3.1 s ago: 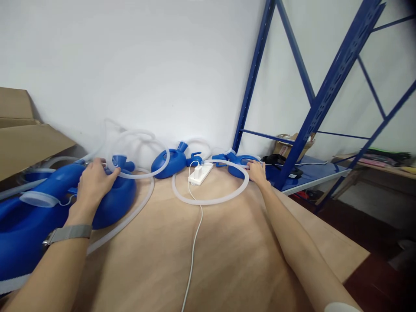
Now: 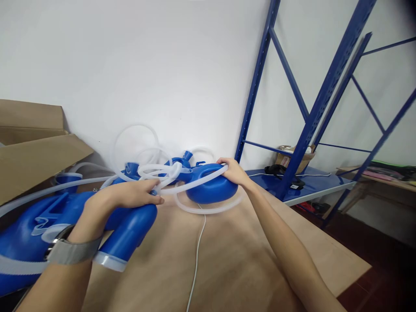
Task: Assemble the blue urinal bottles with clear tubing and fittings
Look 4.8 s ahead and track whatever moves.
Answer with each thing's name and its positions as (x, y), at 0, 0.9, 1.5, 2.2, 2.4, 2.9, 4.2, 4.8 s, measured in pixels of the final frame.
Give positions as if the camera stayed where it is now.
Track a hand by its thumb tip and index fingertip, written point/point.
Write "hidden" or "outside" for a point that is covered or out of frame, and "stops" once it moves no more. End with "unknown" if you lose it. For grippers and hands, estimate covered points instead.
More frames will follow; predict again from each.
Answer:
blue urinal bottle: (212, 184) (237, 198) stops
blue funnel with handle: (129, 234) (153, 224) (165, 204) (187, 181) (189, 177) (187, 178) (196, 179) (196, 185)
clear corrugated tube: (188, 185) (199, 191) (221, 182) (233, 181) (214, 206) (213, 205) (211, 204) (216, 204)
translucent white lid with tab: (109, 263) (133, 242) (143, 207) (169, 173) (166, 173) (152, 176) (167, 212) (167, 212)
white plastic ring: (112, 257) (141, 238) (156, 205) (176, 173) (178, 171) (175, 172) (185, 172) (181, 173)
left hand: (167, 199)/(164, 192) (185, 203)/(182, 167) (179, 182)/(183, 160) (168, 158)/(168, 168) (168, 160)/(163, 171) (159, 165)/(147, 172) (187, 182)/(174, 180) (183, 179)/(165, 184)
right hand: (215, 172)/(215, 169) (217, 205)/(204, 165) (173, 220)/(165, 184) (188, 197)/(190, 172) (190, 190)/(194, 167) (189, 193)/(192, 170) (200, 197)/(196, 176) (203, 201)/(193, 177)

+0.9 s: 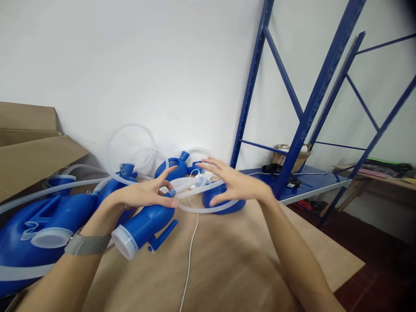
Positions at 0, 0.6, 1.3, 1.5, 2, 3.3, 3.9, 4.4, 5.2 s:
blue funnel with handle: (147, 225) (159, 205) (181, 181) (184, 177) (182, 178) (191, 179) (191, 185) (191, 169) (179, 170)
clear corrugated tube: (195, 191) (216, 182) (228, 180) (210, 205) (209, 205) (207, 204) (211, 204) (203, 202) (201, 202)
translucent white lid with tab: (123, 244) (134, 209) (159, 174) (157, 174) (143, 177) (159, 212) stops
white plastic ring: (127, 240) (142, 206) (165, 174) (167, 171) (164, 173) (174, 173) (166, 173) (167, 212) (177, 273)
left hand: (178, 204)/(176, 167) (171, 183)/(177, 160) (160, 158)/(160, 169) (160, 160)/(155, 172) (152, 166)/(139, 173) (179, 183)/(167, 180) (174, 180)/(157, 185) (167, 222)/(164, 217) (173, 165)/(169, 153)
right hand: (211, 204)/(198, 165) (165, 221)/(157, 185) (181, 197)/(184, 172) (183, 191)/(188, 167) (183, 193)/(186, 170) (193, 197)/(190, 176) (196, 201)/(187, 177) (191, 192)/(195, 160) (181, 189)/(185, 160)

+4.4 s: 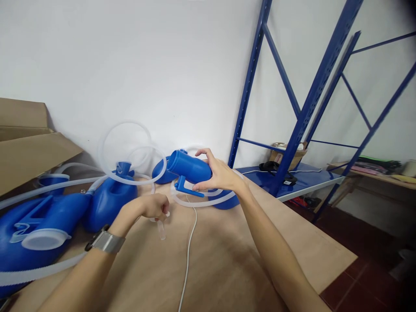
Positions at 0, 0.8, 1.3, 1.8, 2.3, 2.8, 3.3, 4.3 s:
blue funnel with handle: (190, 168) (178, 169) (162, 163) (165, 162) (166, 160) (147, 154) (159, 163) (150, 163)
clear corrugated tube: (202, 201) (200, 201) (198, 202) (198, 201) (198, 200) (195, 192) (198, 194) (201, 195)
white plastic ring: (165, 211) (176, 272) stops
left hand: (165, 222)/(163, 216) (172, 163)/(167, 151) (164, 151)/(152, 155) (167, 151)/(155, 154) (170, 151)/(154, 149) (153, 145)/(139, 147) (162, 152)/(150, 144) (156, 158)/(139, 146)
right hand: (190, 191)/(194, 158) (180, 188)/(184, 158) (187, 169)/(189, 165) (190, 166)/(190, 167) (194, 164)/(193, 165) (195, 167)/(194, 161) (185, 168)/(177, 163) (177, 180)/(193, 176)

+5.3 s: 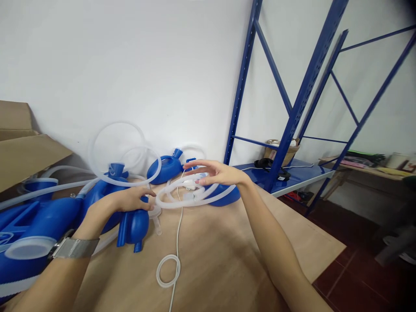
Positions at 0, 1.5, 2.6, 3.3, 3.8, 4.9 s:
blue urinal bottle: (222, 192) (216, 195) (217, 198) (216, 198) (216, 199) (219, 198)
blue funnel with handle: (135, 225) (120, 239) stops
clear corrugated tube: (187, 194) (190, 210) (191, 214) (177, 202) stops
left hand: (153, 207)/(155, 197) (198, 186)/(192, 175) (199, 185)/(192, 181) (204, 186)/(194, 183) unknown
right hand: (198, 183)/(184, 168) (194, 190)/(205, 180) (199, 187)/(196, 179) (201, 180)/(198, 184) (201, 181)/(198, 184) (197, 198)/(195, 183)

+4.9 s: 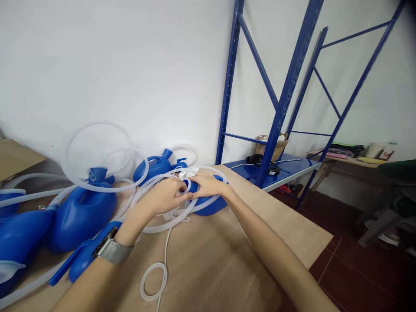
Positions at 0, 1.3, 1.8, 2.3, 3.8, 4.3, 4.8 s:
blue funnel with handle: (90, 253) (90, 253) (90, 256) (153, 157) hidden (116, 255) (124, 254)
white plastic ring: (153, 282) (153, 282) (153, 282) (153, 282) (153, 282) (161, 243) (178, 176)
white plastic ring: (186, 185) (135, 183) (117, 180) (108, 165) hidden hidden hidden
left hand: (189, 189)/(183, 192) (142, 185)/(133, 190) (130, 180)/(121, 186) (117, 146)/(116, 155) unknown
right hand: (187, 199)/(185, 184) (182, 193)/(175, 168) (99, 274)/(73, 272) (172, 154)/(175, 137) (162, 267)/(145, 236) (166, 261)/(158, 246) (176, 183)/(177, 169)

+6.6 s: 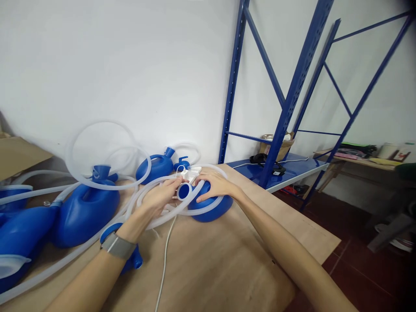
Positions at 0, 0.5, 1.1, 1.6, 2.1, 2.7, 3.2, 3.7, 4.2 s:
blue urinal bottle: (211, 200) (210, 204) (216, 198) (219, 199) stops
blue funnel with handle: (124, 250) (124, 250) (124, 250) (97, 250) (154, 206) (164, 207) (169, 203) (162, 217) (164, 232)
translucent white lid with tab: hidden (124, 224) hidden hidden hidden (120, 227) (124, 206) (142, 219) (148, 251)
white plastic ring: (103, 232) (103, 232) (103, 232) (118, 218) (132, 205) (144, 207) (148, 203) (146, 217) (151, 247)
left hand: (185, 174)/(190, 183) (188, 177)/(193, 187) (137, 229)/(138, 212) (108, 258)/(121, 226) (107, 197)/(117, 195) (127, 231)/(124, 213) (123, 213)/(121, 201) (143, 235)/(144, 200) (150, 250)/(160, 218)
right hand: (197, 202)/(194, 187) (195, 204)/(194, 190) (207, 200)/(199, 182) (135, 244)/(125, 211) (164, 202)/(169, 183) (177, 204)/(186, 191) (178, 203)/(187, 188) (173, 211)/(174, 195) (166, 225)/(167, 204)

